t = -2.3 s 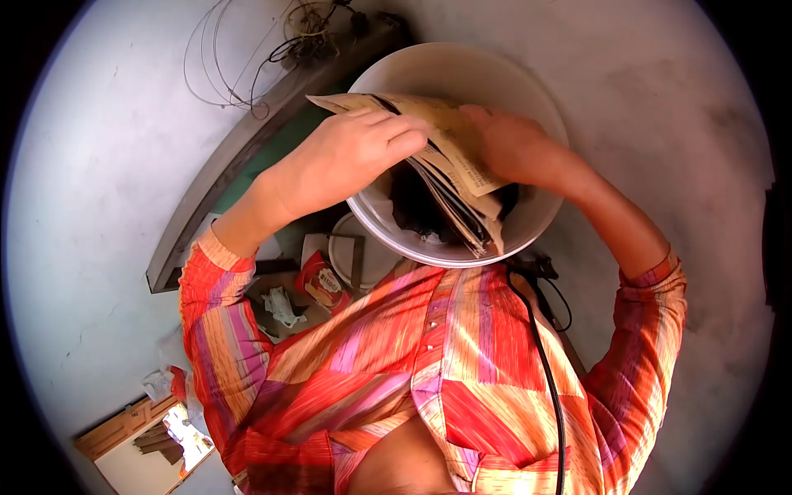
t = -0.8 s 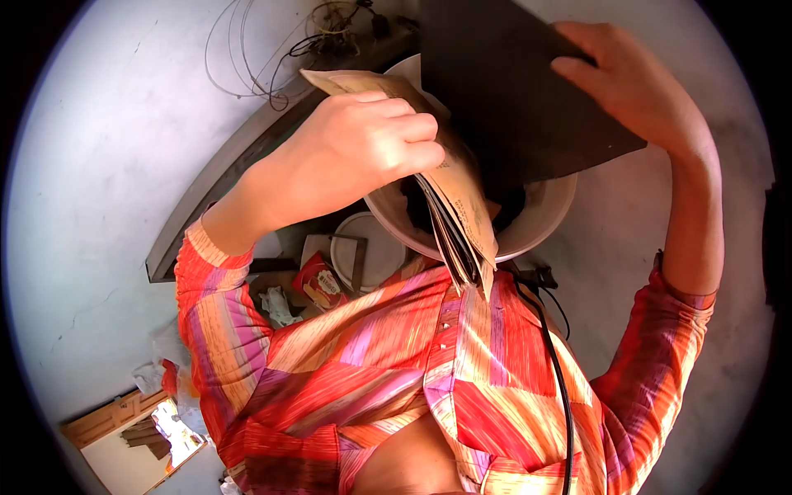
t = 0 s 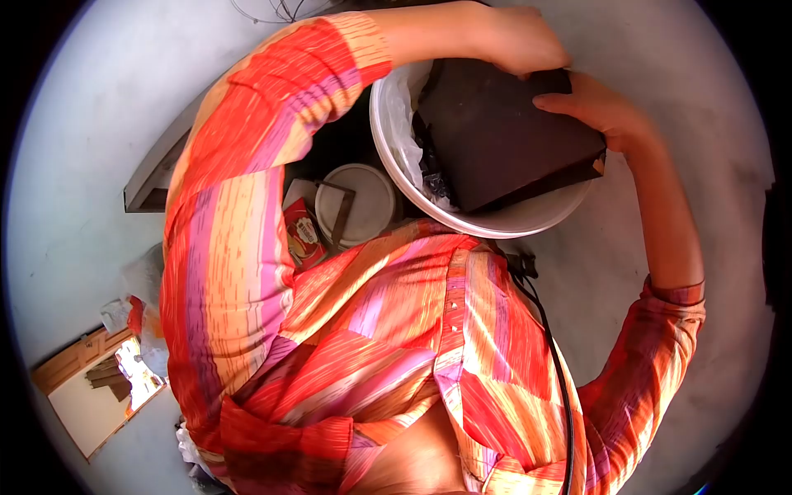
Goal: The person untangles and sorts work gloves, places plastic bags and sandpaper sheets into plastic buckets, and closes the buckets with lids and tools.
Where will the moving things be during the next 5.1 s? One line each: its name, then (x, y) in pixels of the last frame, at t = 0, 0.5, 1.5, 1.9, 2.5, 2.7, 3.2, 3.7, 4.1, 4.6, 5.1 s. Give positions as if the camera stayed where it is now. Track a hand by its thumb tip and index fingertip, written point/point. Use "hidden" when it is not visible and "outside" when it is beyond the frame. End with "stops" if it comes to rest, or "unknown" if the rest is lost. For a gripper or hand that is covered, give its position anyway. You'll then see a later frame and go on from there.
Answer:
stack of dark sandpaper sheets: (505, 136) (505, 133) (504, 125) (477, 131) (470, 142) (472, 146) (486, 172) (460, 117) stops

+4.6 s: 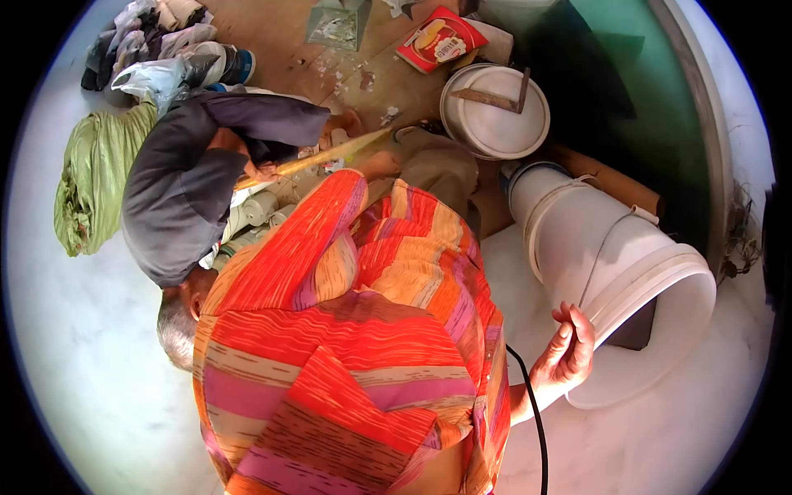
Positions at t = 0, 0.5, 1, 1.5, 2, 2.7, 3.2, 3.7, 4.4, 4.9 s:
left hand: (394, 166)/(392, 171) (365, 103)/(362, 102) (415, 22)/(417, 23) (369, 107)/(376, 109) (380, 123)/(378, 127) (415, 98)/(413, 97) (412, 98)/(409, 99) (406, 79)/(407, 80) (460, 63)/(463, 66) (433, 70)/(434, 74)
right hand: (566, 321)/(571, 308) (523, 135)/(525, 125) (476, 140)/(484, 139) (513, 186)/(514, 180) (467, 164)/(464, 163) (488, 166)/(487, 169) (500, 155)/(495, 162) (486, 148)/(482, 149) (475, 158)/(473, 153) (503, 160)/(502, 162)

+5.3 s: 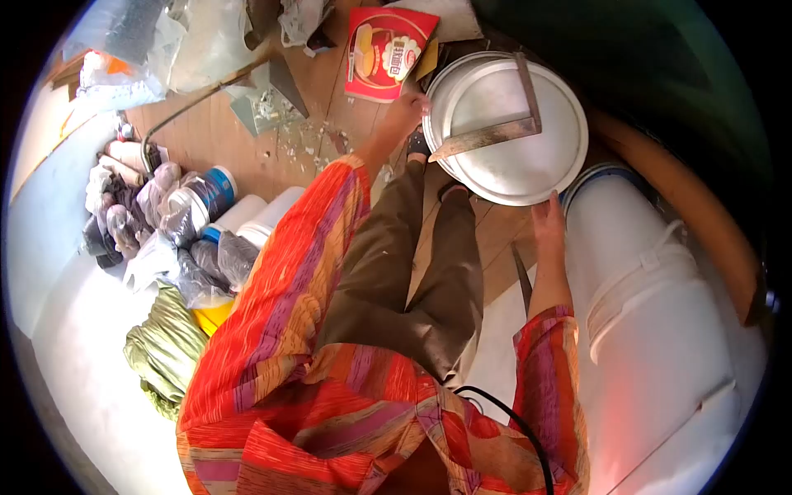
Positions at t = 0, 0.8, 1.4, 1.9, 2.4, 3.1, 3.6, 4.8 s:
white plastic bucket lid: (510, 130) (516, 172) (507, 262) (499, 271) (496, 269) (496, 272) (501, 273) (505, 299)
metal try square: (505, 131) (511, 177) (504, 273) (499, 282) (495, 283) (495, 286) (497, 288) (496, 309)
clear plastic bag of tools: (469, 118) (469, 118) (506, 125) (519, 131) (517, 129) (517, 126) (528, 132) (324, 15)
left hand: (423, 103)/(427, 102) (436, 146)/(443, 140) (441, 137)/(448, 137) (492, 158)/(498, 162) (480, 157)/(480, 152) (466, 129)/(473, 138) (500, 108)/(506, 118) unknown
right hand: (557, 193)/(548, 188) (561, 223)/(557, 220) (541, 292)/(543, 284) (527, 306)/(530, 297) (525, 309)/(528, 300) (524, 311)/(526, 301) (520, 328)/(520, 316) (475, 335)/(479, 321)

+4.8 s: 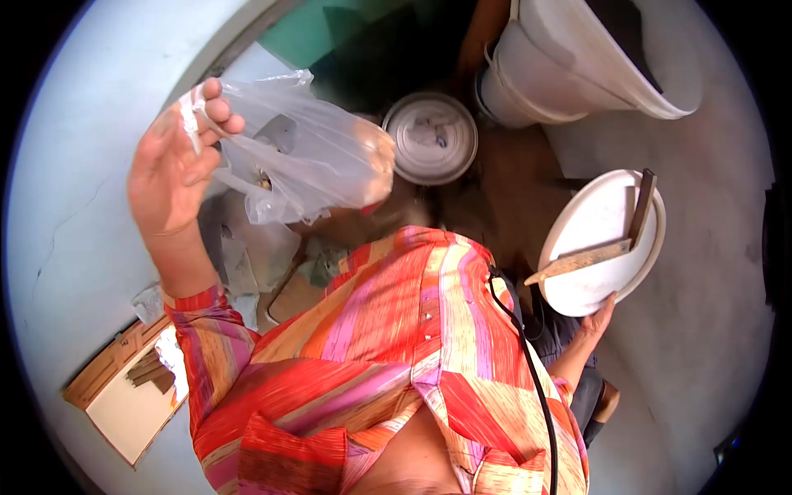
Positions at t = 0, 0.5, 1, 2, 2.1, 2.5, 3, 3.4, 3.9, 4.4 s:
white plastic bucket lid: (601, 243) (605, 237) (609, 231) (600, 235) (600, 238) (585, 215) (575, 143) (578, 142) (554, 135) (569, 39)
metal try square: (600, 254) (602, 247) (604, 240) (597, 249) (595, 251) (586, 219) (572, 135) (570, 134) (554, 114) (561, 22)
clear plastic bag of tools: (309, 155) (416, 79) (512, 33) (538, 111) (540, 121) (526, 151) hidden hidden hidden hidden

